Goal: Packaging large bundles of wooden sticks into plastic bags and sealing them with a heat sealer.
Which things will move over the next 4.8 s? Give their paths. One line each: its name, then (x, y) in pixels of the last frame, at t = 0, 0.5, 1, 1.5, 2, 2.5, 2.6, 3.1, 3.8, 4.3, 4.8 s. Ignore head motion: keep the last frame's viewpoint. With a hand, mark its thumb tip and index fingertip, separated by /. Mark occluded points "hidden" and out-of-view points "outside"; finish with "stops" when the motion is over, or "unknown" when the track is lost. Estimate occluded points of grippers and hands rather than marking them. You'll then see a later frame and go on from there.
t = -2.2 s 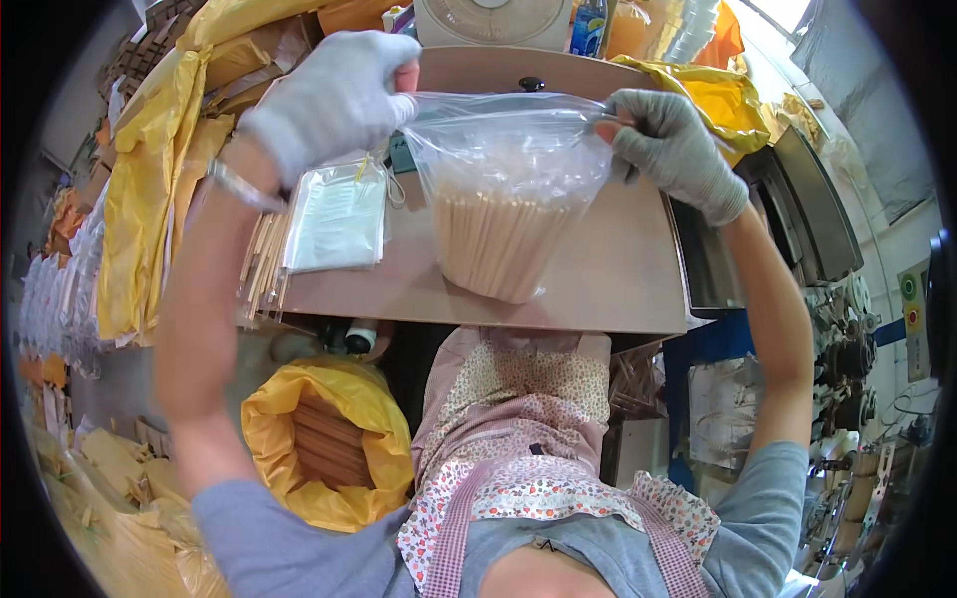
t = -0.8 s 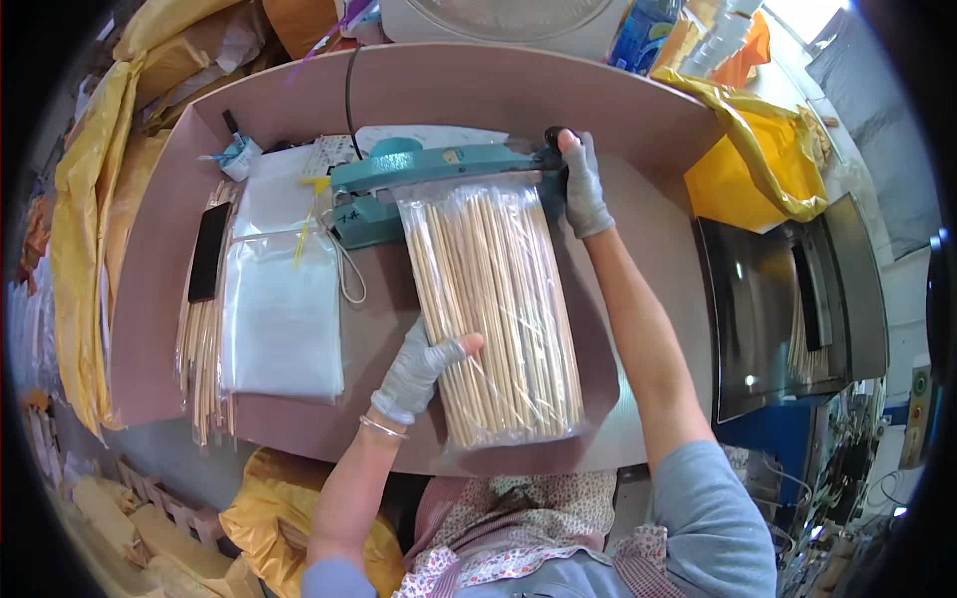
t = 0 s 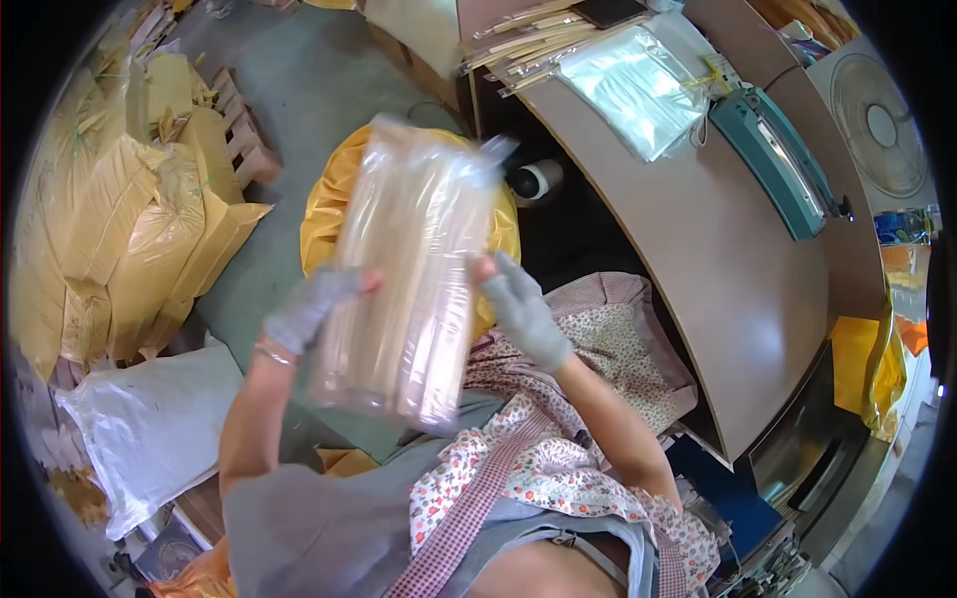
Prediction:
clear bag filled with wooden sticks: (408, 277) (422, 241) (422, 220) stops
bundle of wrapped wooden sticks: (809, 469) (809, 469) (809, 469) (796, 419) (763, 366) (777, 386) (762, 359) (734, 342) (746, 316) (848, 339) (685, 391)
left hand: (386, 276)/(401, 263) (426, 196)/(410, 206) (534, 25)/(524, 27) outside (601, 11)/(599, 4) (742, 264)/(735, 213) (768, 310)/(760, 255) (757, 311)/(757, 251) (782, 314)/(745, 279) (806, 367)/(849, 279) (692, 406)/(700, 353)
right hand: (479, 278)/(504, 243) (483, 286)/(507, 247) (746, 368)/(758, 360) (778, 446)/(783, 456) (782, 411)/(781, 428) (791, 394)/(793, 394) (786, 384)/(795, 380) (761, 380)/(752, 390) (775, 303)/(755, 312) (798, 368)/(843, 326) (760, 347)/(769, 316)

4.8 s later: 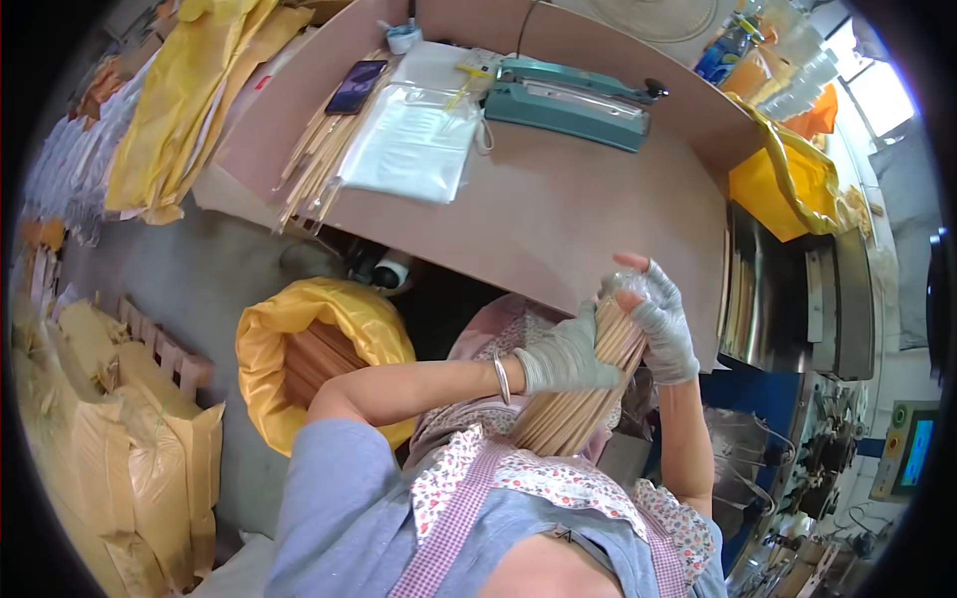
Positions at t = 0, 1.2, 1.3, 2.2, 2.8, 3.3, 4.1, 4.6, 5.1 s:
bundle of wrapped wooden sticks: (586, 374) (592, 388) (588, 392) (580, 227) (575, 226) (572, 230) (557, 230) (563, 223) (575, 213)
clear plastic bag: hidden (535, 264) (547, 274) (600, 215) (598, 214) (598, 215) (588, 216) (602, 212) (628, 196)
handful of wrapped wooden sticks: (740, 303) (740, 303) (740, 303) (740, 303) (740, 303) (740, 303) (739, 318) (724, 294) (645, 285)
left hand: (616, 372)/(600, 322) (569, 225)/(569, 237) (610, 252)/(605, 260) (574, 225)/(571, 209) (577, 218)/(569, 207) (575, 221)/(570, 214) (564, 219)/(560, 213) (577, 217)/(570, 207) (617, 205)/(618, 212)
right hand: (624, 295)/(624, 258) (662, 321)/(653, 311) (660, 323)/(647, 304) (724, 282)/(733, 279) (713, 278)/(717, 271) (719, 228)/(720, 225) (736, 259)/(756, 262) (721, 300)/(740, 297) (660, 297)/(681, 257)

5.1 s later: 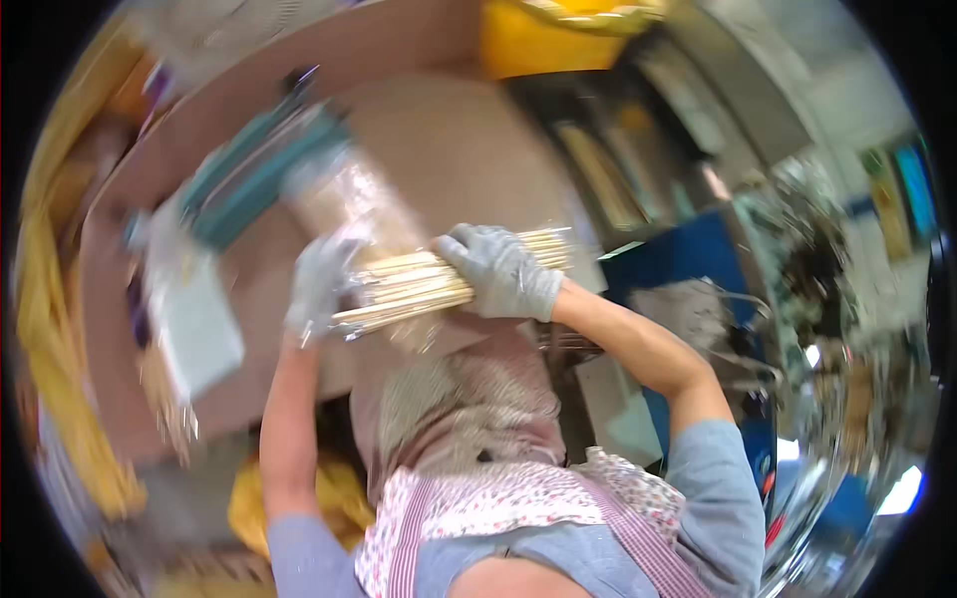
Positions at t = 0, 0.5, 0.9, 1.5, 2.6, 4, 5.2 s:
clear plastic bag: (356, 217) (333, 255) (344, 289) (352, 287) (348, 286) (325, 323) (187, 322)
handful of wrapped wooden sticks: (449, 277) (432, 275) (387, 330) hidden hidden hidden hidden
handful of wrapped wooden sticks: (601, 176) (601, 176) (601, 176) (577, 168) (577, 181) (357, 362) hidden
left hand: (351, 240)/(363, 239) (393, 273)/(375, 262) (346, 295)/(299, 273) (332, 295)/(287, 272) (330, 293)/(285, 276) (297, 357)/(293, 356) (57, 337)/(59, 344)
right hand: (465, 285)/(448, 230) (473, 301)/(469, 252) (390, 259)/(414, 193) (572, 193)/(597, 171) (574, 176)/(608, 154) (374, 297)/(359, 273) (262, 107)/(211, 118)

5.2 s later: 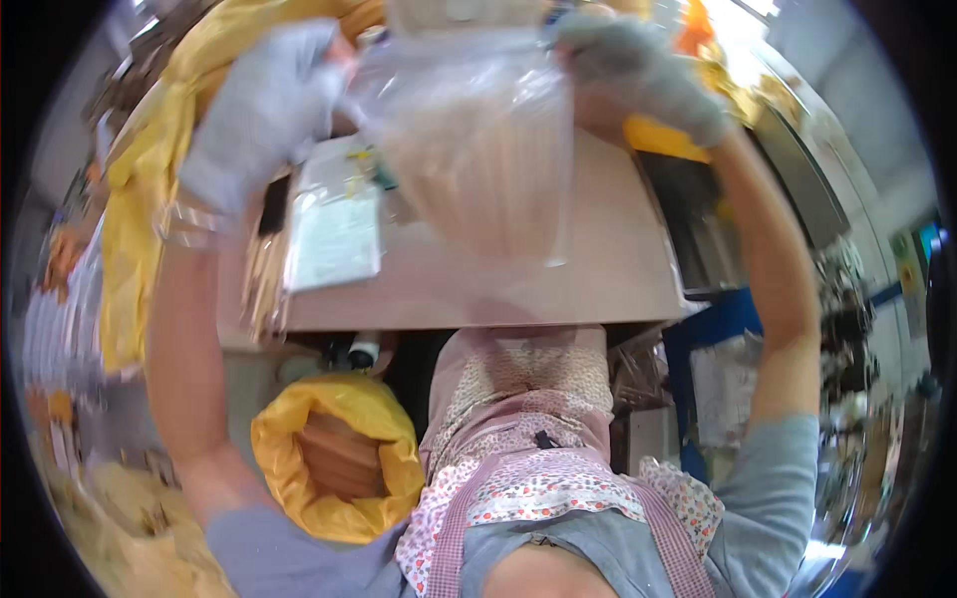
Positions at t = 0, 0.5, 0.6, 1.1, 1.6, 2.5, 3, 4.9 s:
clear plastic bag: (471, 149) (451, 180) (467, 222) (455, 195) (487, 229) (473, 219) (369, 439) (331, 455)
bundle of wrapped wooden sticks: hidden hidden hidden hidden (668, 145) (668, 145) hidden (651, 196)
right hand: (569, 82)/(543, 71) (546, 89)/(556, 77) (542, 135)/(556, 121) (509, 81)/(511, 92) (466, 73)/(461, 83) (505, 141)/(503, 147) (426, 414)/(406, 410) (651, 212)/(655, 210)

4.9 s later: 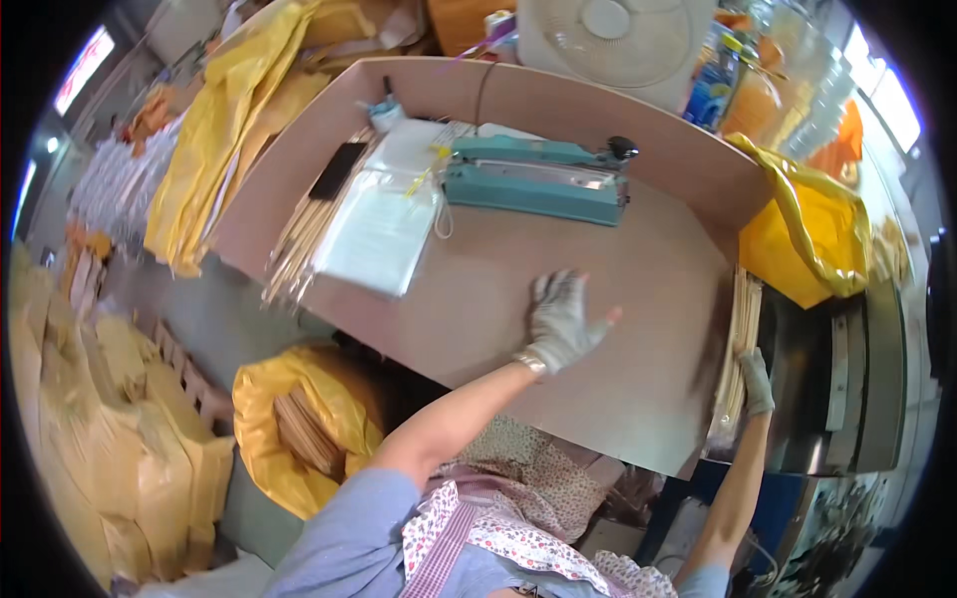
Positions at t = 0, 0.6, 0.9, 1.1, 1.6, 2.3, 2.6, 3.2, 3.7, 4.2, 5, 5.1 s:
bundle of wrapped wooden sticks: (736, 359) (605, 334) (622, 328) (620, 330) (545, 362) (480, 404) (437, 495) (455, 481) (526, 490) (517, 484) (559, 320) (571, 323)
clear plastic bag: hidden hidden hidden hidden hidden hidden hidden (402, 239) (495, 335) (543, 410) (561, 296) (573, 301)
handful of wrapped wooden sticks: hidden hidden hidden (741, 384) (741, 384) (741, 384) (741, 384) (741, 384) (741, 384) (741, 384) (758, 374) (755, 384)
left hand: (594, 312)/(565, 273) (624, 314)/(580, 263) (626, 312)/(587, 258) (626, 289)/(575, 252) (592, 311)/(572, 304) (560, 414)/(581, 361) (510, 458)/(518, 424) (430, 279)/(432, 281) (498, 313)/(511, 317) (500, 508)/(500, 503) (542, 320)/(538, 279) (549, 320)/(550, 281)
right hand: (730, 344)/(736, 340) (753, 359)/(773, 367) (734, 327)/(732, 321) (687, 298)/(697, 300) (591, 287)/(577, 293) (513, 363)/(632, 267) (519, 411)/(536, 370) (512, 383)/(516, 349) (605, 412)/(602, 402) (523, 466)/(567, 418) (737, 384)/(777, 381) (737, 383)/(772, 383)

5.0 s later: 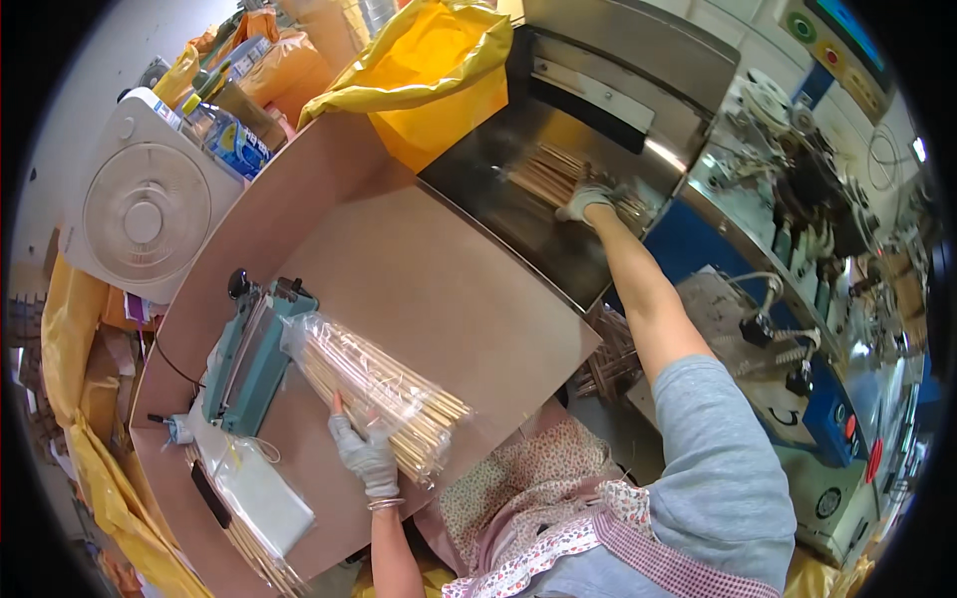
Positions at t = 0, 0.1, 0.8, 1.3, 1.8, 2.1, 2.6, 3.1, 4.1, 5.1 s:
bundle of wrapped wooden sticks: (381, 396) (389, 387) (392, 349) (368, 387) (371, 388) (370, 382) (369, 380) (367, 380) (370, 379) (381, 388)
clear plastic bag: (363, 381) (373, 373) (374, 329) (350, 374) (354, 373) (353, 367) (352, 364) (350, 364) (353, 363) (359, 371)
handful of wrapped wooden sticks: (568, 182) (579, 188) (455, 361) hidden hidden hidden hidden hidden hidden hidden
handful of wrapped wooden sticks: hidden hidden (569, 207) (569, 207) (569, 207) (569, 207) (569, 207) (569, 207) (569, 207) (565, 187)
left hand: (375, 412)/(339, 394) (378, 405)/(346, 385) (399, 351)/(384, 351) (351, 404)/(319, 393) (357, 403)/(322, 391) (340, 397)/(319, 385) (331, 399)/(322, 387) (330, 401)/(320, 389) (330, 402)/(322, 391) (337, 410)/(328, 404)
right hand: (565, 211)/(589, 163) (567, 209)/(589, 168) (500, 379)/(490, 336) (437, 288)/(426, 233) (534, 243)/(541, 239) (536, 243)/(545, 237) (536, 242)/(546, 236) (538, 245)/(546, 237) (538, 244)/(550, 234) (556, 209)/(590, 152)

